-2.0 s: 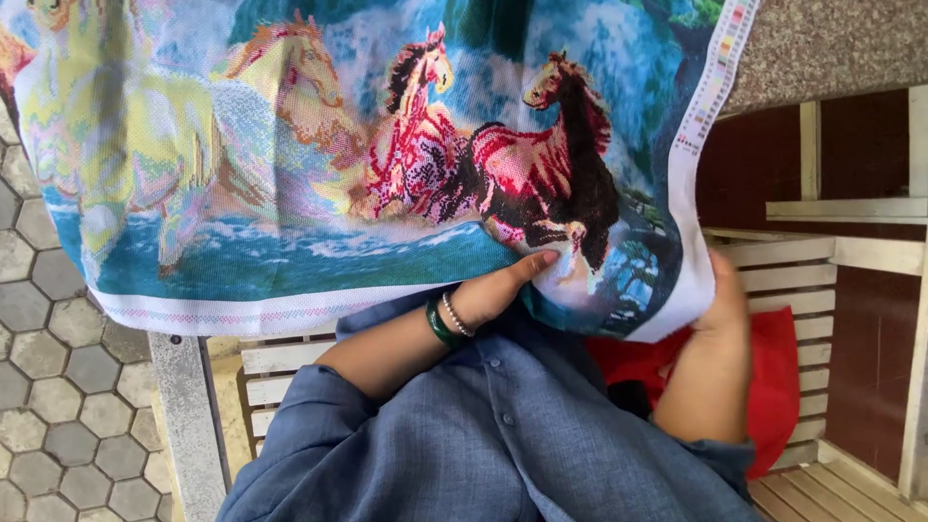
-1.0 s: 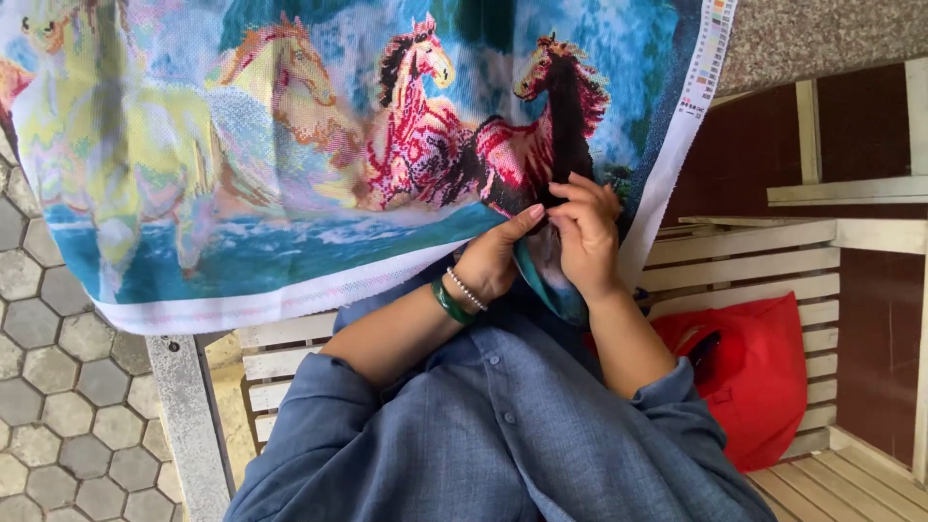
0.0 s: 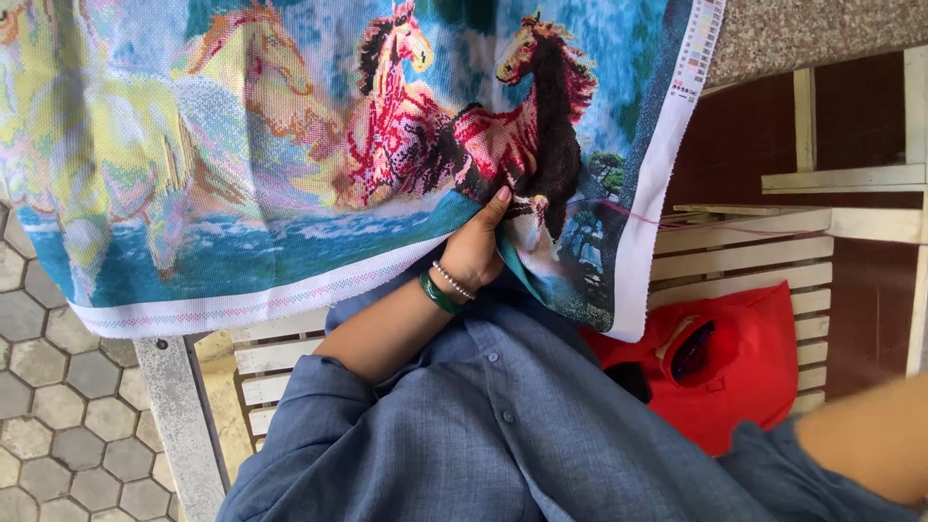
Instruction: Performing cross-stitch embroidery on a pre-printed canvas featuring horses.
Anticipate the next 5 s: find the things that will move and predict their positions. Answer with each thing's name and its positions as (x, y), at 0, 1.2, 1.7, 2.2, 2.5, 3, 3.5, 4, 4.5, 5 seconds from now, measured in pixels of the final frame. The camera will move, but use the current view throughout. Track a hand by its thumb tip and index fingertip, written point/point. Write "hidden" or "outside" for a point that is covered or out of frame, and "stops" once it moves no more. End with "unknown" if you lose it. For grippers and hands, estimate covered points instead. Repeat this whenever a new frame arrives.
needle with red thread: hidden (557, 206) (540, 213) (535, 210) stops
left hand: (511, 171)/(512, 170) (514, 176)/(516, 175) (526, 193)/(518, 184) (526, 201)/(522, 188) (524, 199)/(521, 186) (525, 196)/(525, 188) (531, 194)/(520, 188) (529, 198)/(521, 187) (529, 200)/(524, 190) (530, 204)/(535, 205)

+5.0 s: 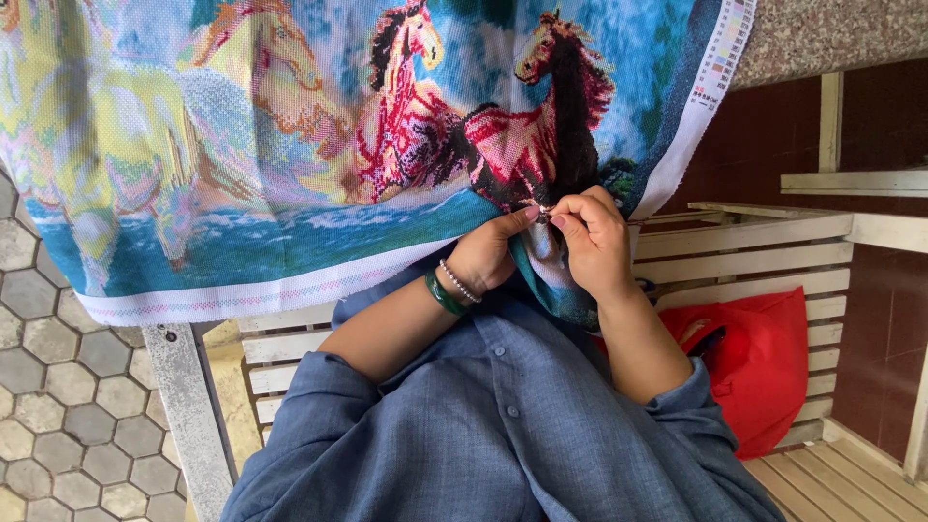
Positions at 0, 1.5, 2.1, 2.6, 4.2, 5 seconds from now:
needle with red thread: (547, 212) (549, 214) (547, 216) (548, 218) (708, 300) (609, 231)
left hand: (545, 202)/(550, 202) (543, 195)/(551, 198) (544, 197)/(549, 200) (542, 206)/(549, 208) (540, 208)/(541, 185) (548, 181)/(542, 181)
right hand: (553, 209)/(553, 211) (553, 215)/(556, 215) (552, 212)/(554, 214) (551, 213)/(553, 216) (853, 345)/(869, 351) unknown

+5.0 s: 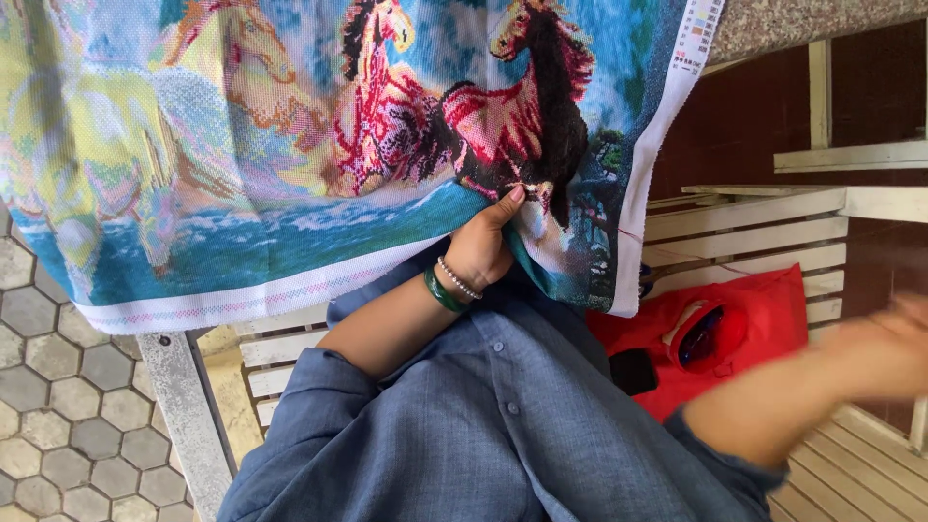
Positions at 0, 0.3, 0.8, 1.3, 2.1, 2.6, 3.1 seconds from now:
needle with red thread: (594, 217) (555, 193) (530, 194) stops

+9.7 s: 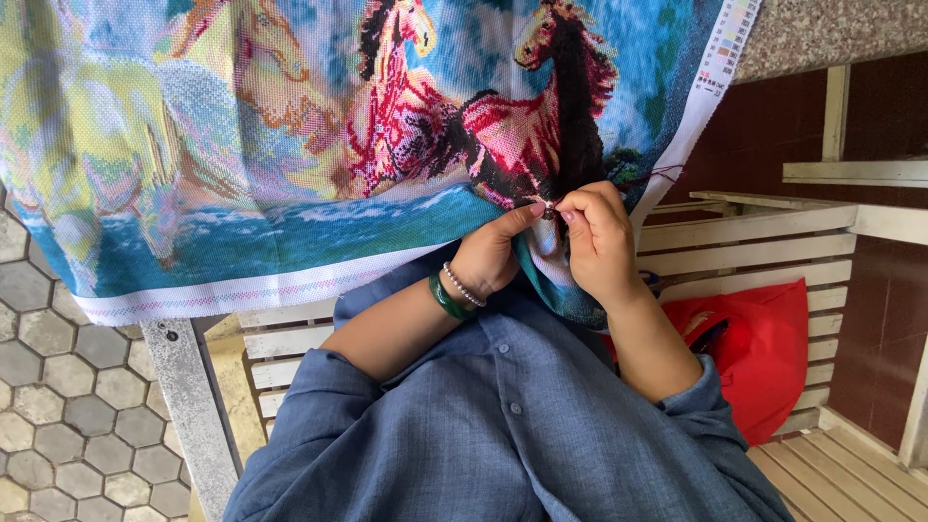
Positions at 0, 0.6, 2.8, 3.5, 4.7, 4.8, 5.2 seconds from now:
needle with red thread: (552, 209) (554, 209) (701, 253) (552, 208) (550, 201) (554, 200) (558, 200)
left hand: (543, 191)/(545, 185) (548, 197)/(551, 188) (531, 186)/(534, 164) (537, 179)/(537, 175) (550, 192)/(547, 184) (551, 192)/(543, 183) (551, 192)/(536, 187)
right hand: (570, 203)/(560, 206) (569, 202)/(563, 206) (803, 245)/(795, 248) (566, 207)/(563, 202) (563, 200)/(563, 196) stops

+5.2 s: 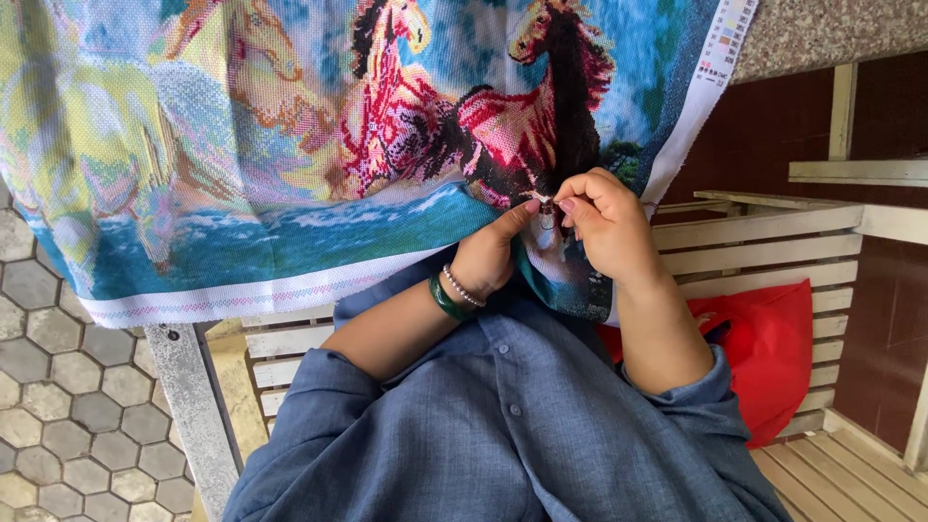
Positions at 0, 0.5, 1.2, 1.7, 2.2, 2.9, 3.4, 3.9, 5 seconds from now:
needle with red thread: (552, 202) (552, 201) (553, 201) (553, 202) (552, 201) (613, 244) hidden hidden (547, 216)
right hand: (563, 196)/(559, 197) (560, 193)/(556, 195) (560, 191)/(554, 197) (562, 193)/(556, 197) (558, 194)/(554, 197) (693, 268)/(691, 266) unknown

